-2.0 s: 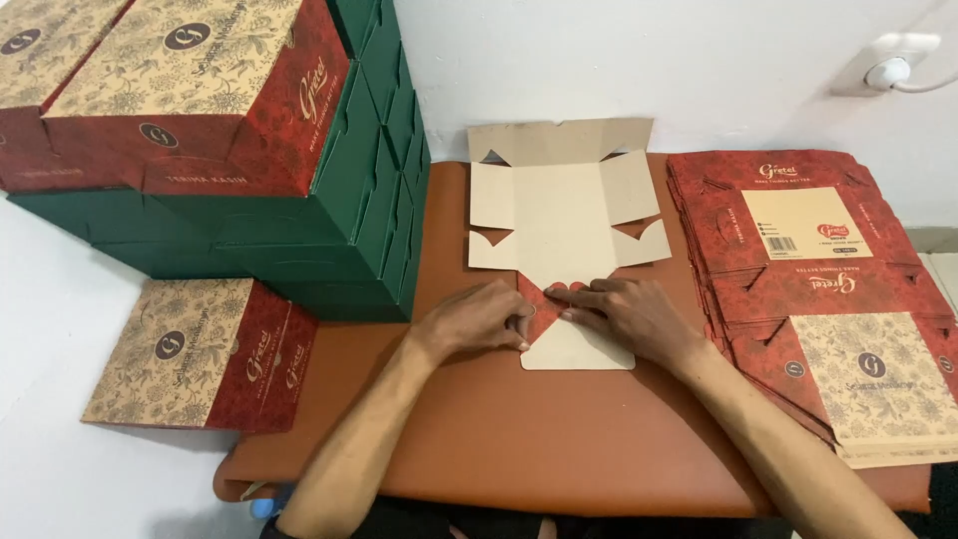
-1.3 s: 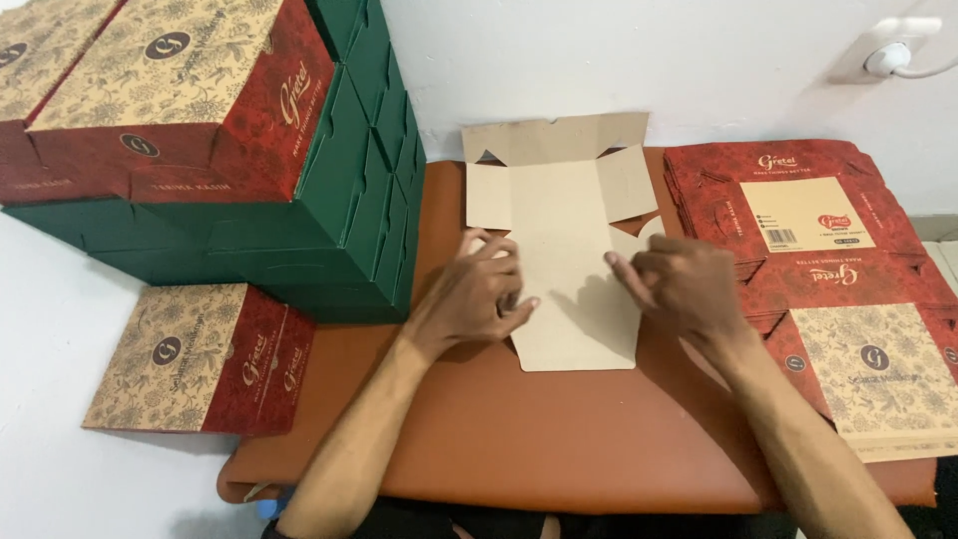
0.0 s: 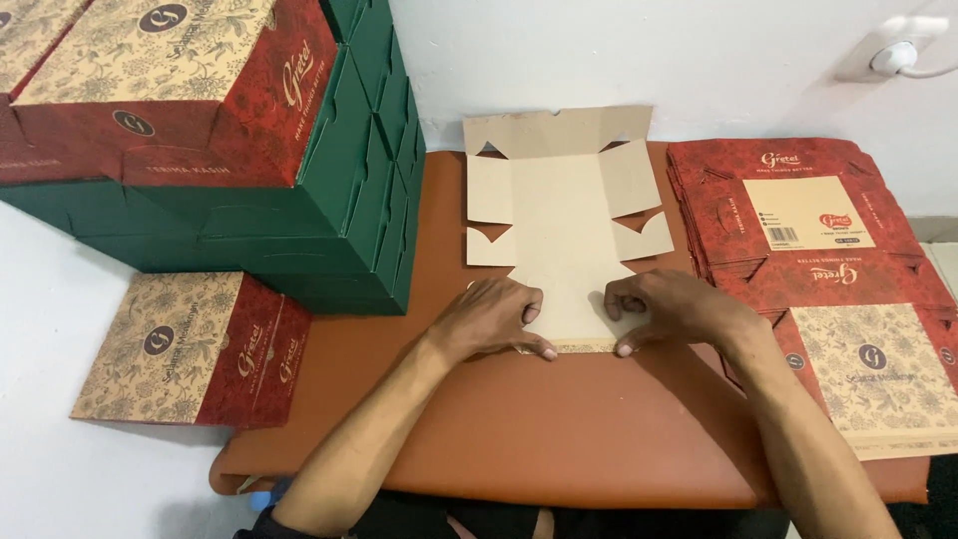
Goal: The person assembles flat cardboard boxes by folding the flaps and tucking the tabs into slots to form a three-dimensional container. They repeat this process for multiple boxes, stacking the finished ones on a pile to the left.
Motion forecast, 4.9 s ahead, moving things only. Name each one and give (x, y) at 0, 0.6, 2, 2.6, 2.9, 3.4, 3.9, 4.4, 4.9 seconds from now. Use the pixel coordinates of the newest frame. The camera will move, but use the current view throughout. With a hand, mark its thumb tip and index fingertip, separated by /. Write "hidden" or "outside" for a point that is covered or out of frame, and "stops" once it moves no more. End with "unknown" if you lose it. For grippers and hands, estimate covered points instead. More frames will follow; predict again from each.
red and tan cardboard box blank: (567, 243) (564, 247) (566, 246) (566, 248) (566, 247) (567, 248) (567, 249) (569, 229) (597, 224)
left hand: (548, 358)/(521, 329) (559, 346)/(568, 303) (509, 252)/(470, 228) (510, 261)/(524, 247) (510, 272)/(520, 263) (531, 264)/(510, 204) (545, 400)/(543, 353) (536, 257)/(517, 258) (533, 259)/(483, 207)
right hand: (617, 360)/(620, 323) (637, 253)/(650, 215) (600, 270)/(598, 266) (598, 271)/(569, 268) (601, 270)/(567, 266) (592, 266)/(577, 216) (632, 253)/(625, 239) (639, 255)/(636, 244) (688, 207)/(715, 183)

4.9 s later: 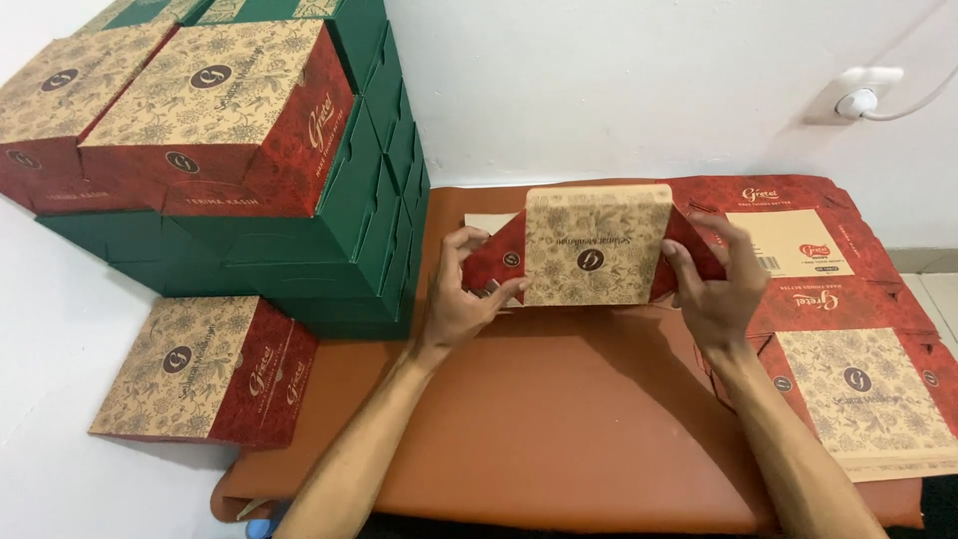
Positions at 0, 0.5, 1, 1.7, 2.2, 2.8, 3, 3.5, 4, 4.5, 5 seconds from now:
red and tan cardboard box blank: (587, 252) (559, 283) (555, 286) (557, 287) (556, 286) (557, 302) (555, 304) (554, 302) (553, 300) (547, 280) (545, 279)
left hand: (528, 284)/(482, 236) (508, 263)/(488, 248) (553, 324)/(538, 276) (506, 275)/(494, 243) (494, 278)/(487, 239) (501, 284)/(509, 257) (501, 288)/(512, 267) (503, 286)/(513, 249) (526, 320)/(507, 252) (502, 281)/(497, 261) (497, 294)/(522, 293)
right hand: (672, 236)/(695, 214) (596, 274)/(610, 239) (561, 314)/(570, 270) (557, 317)/(569, 265) (557, 317)/(567, 267) (591, 277)/(631, 243) (594, 273)/(626, 246) (569, 311)/(579, 259) (568, 312)/(585, 245) (603, 283)/(631, 209) (622, 274)/(592, 297)

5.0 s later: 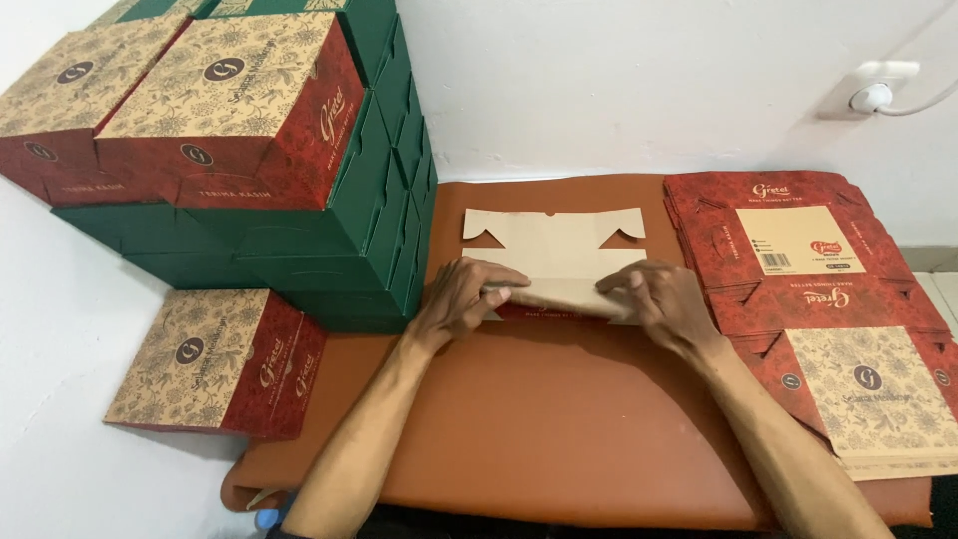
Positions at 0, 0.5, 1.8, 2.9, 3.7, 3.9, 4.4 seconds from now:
red and tan cardboard box blank: (554, 274) (553, 285) (561, 311) (568, 276) (561, 266) stops
left hand: (506, 289)/(531, 288) (555, 305)/(543, 286) (522, 321)/(545, 329) (556, 353)/(549, 285) (560, 328)/(553, 274) (570, 343)/(567, 273) (569, 347)/(563, 279)
right hand: (632, 270)/(600, 293) (571, 297)/(573, 283) (580, 319)/(615, 307) (591, 310)/(593, 279) (599, 302)/(580, 285) (596, 316)/(585, 310) (607, 318)/(615, 315)

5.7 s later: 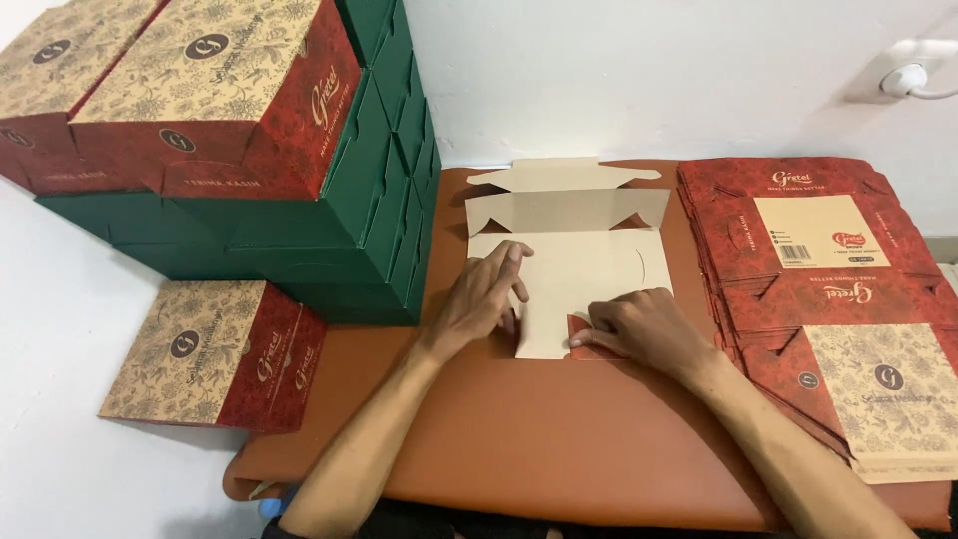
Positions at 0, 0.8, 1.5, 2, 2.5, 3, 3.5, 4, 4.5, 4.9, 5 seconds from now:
left hand: (517, 249)/(537, 259) (510, 314)/(504, 313) (553, 340)/(554, 302) (533, 333)/(502, 331) (547, 373)/(538, 321) (540, 301)/(554, 272) (565, 308)/(562, 257) (566, 309)/(564, 274) (602, 392)/(558, 373) (588, 374)/(597, 334) (590, 376)/(598, 334)
right hand: (570, 340)/(621, 332) (569, 351)/(555, 335) (571, 338)/(561, 313) (626, 316)/(673, 332) (587, 366)/(582, 323) (605, 286)/(583, 273) (563, 307)/(567, 262) (600, 272)/(596, 243) (660, 233)/(659, 266) (651, 229)/(639, 265) (676, 231)/(646, 230)

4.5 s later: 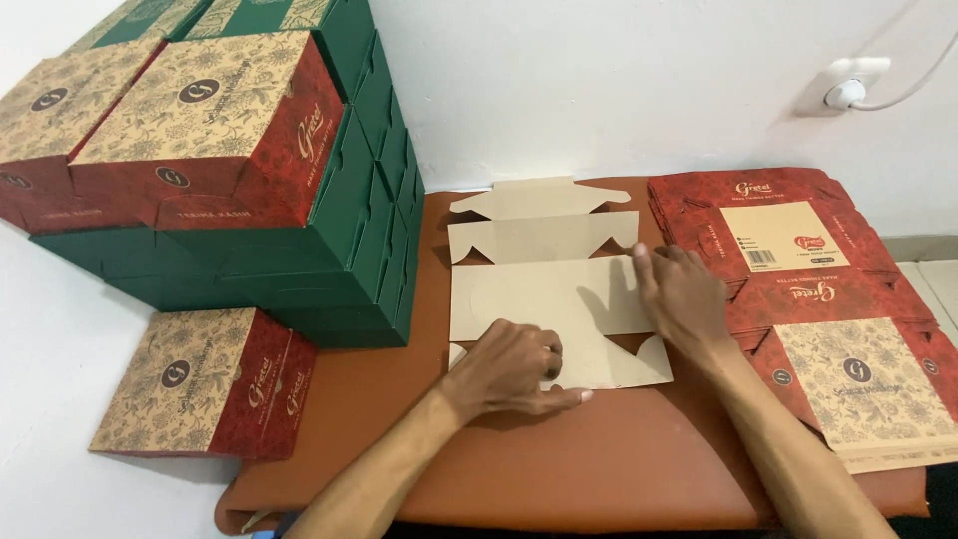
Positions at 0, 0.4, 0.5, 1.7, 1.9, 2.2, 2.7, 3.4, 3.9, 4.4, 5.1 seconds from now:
left hand: (586, 400)/(544, 385) (573, 384)/(580, 344) (575, 385)/(581, 344) (548, 345)/(551, 332) (550, 346)/(553, 330) (503, 295)/(487, 262) (492, 260)/(479, 238) (497, 285)/(507, 277) (497, 306)/(493, 311) (497, 317)/(476, 330) (492, 325)/(493, 268)
right hand: (633, 245)/(636, 276) (623, 242)/(617, 276) (646, 241)/(620, 243) (587, 306)/(579, 277) (591, 321)/(584, 280) (590, 316)/(578, 295) (558, 319)/(572, 292) (559, 316)/(544, 299) (558, 316)/(545, 299) (558, 320)/(547, 300) (598, 268)/(610, 222)

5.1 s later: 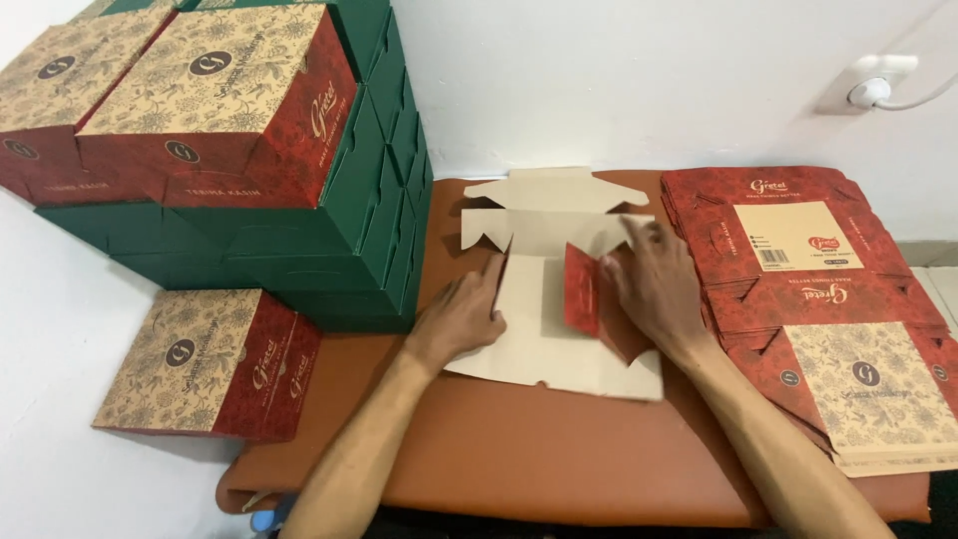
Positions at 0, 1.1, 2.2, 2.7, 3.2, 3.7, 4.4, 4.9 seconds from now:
red and tan cardboard box blank: (555, 280) (549, 275) (623, 217) (637, 238) (642, 243) (646, 247) (645, 253) (619, 251)
left hand: (498, 314)/(501, 257) (477, 261)/(491, 255) (488, 253)/(467, 196) (523, 317)/(561, 280) (536, 334)/(546, 324) (523, 305)/(531, 295) (552, 300)/(555, 278) (543, 294)/(546, 279)
right hand: (607, 260)/(621, 214) (650, 231)/(658, 218) (667, 232)/(705, 184) (708, 238)/(728, 229) (620, 315)/(622, 291) (602, 278)/(597, 272) (574, 293)/(573, 272) (615, 280)/(597, 253)

